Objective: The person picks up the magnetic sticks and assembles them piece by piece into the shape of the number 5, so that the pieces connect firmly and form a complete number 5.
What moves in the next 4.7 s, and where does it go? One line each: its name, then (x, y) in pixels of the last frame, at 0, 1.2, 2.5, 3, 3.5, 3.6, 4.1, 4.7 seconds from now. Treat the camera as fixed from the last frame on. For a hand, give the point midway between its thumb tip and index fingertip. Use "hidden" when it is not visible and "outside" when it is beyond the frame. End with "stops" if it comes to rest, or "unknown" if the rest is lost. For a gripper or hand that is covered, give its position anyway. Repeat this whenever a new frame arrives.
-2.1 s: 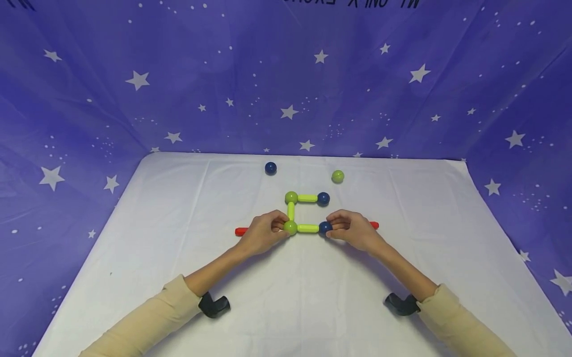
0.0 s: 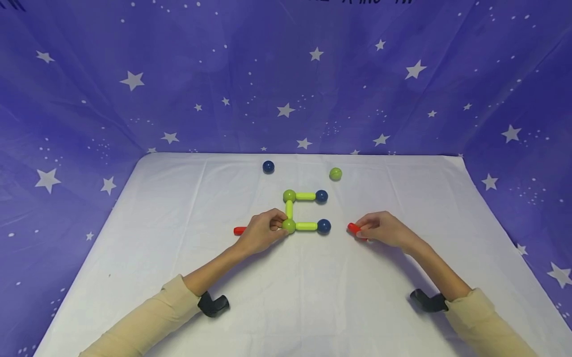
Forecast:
red magnetic stick: (357, 232) (327, 246) stops
right hand: (356, 233) (326, 246) (325, 245) (325, 245) (326, 244) (327, 242) (330, 235) (326, 227)

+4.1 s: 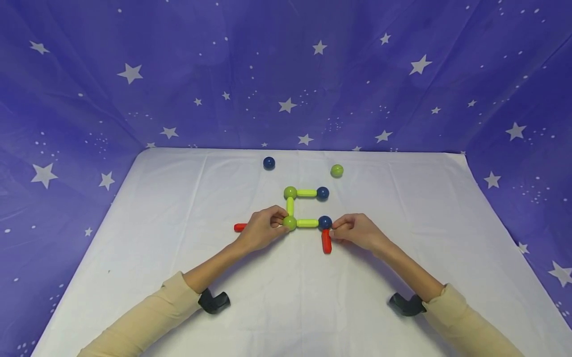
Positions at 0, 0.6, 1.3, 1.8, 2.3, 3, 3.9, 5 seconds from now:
green magnetic ball: (337, 171) (337, 171) (337, 171) (337, 171) (337, 171) (337, 171) (345, 222) (331, 260)
right hand: (331, 233) (327, 224) (325, 223) (326, 220) (338, 184) (338, 170) (346, 222) (330, 264)

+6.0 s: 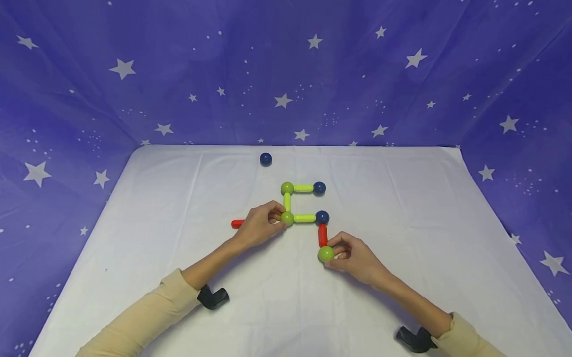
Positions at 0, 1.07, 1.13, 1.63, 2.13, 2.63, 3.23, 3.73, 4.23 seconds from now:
right hand: (326, 257) (325, 251) (326, 250) (328, 247) (327, 234) (324, 229) (325, 231) (325, 236) (326, 229)

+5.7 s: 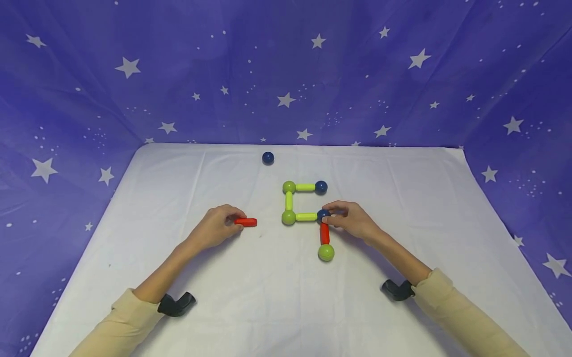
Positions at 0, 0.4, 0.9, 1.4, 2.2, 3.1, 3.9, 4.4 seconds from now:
red magnetic stick: (246, 222) (257, 229) (280, 239) (295, 245) (303, 249) stops
left hand: (241, 224) (254, 231) (276, 242) (291, 249) (299, 252) (300, 243) (270, 157) unknown
right hand: (322, 216) (322, 216) (323, 216) (329, 221) (330, 253) stops

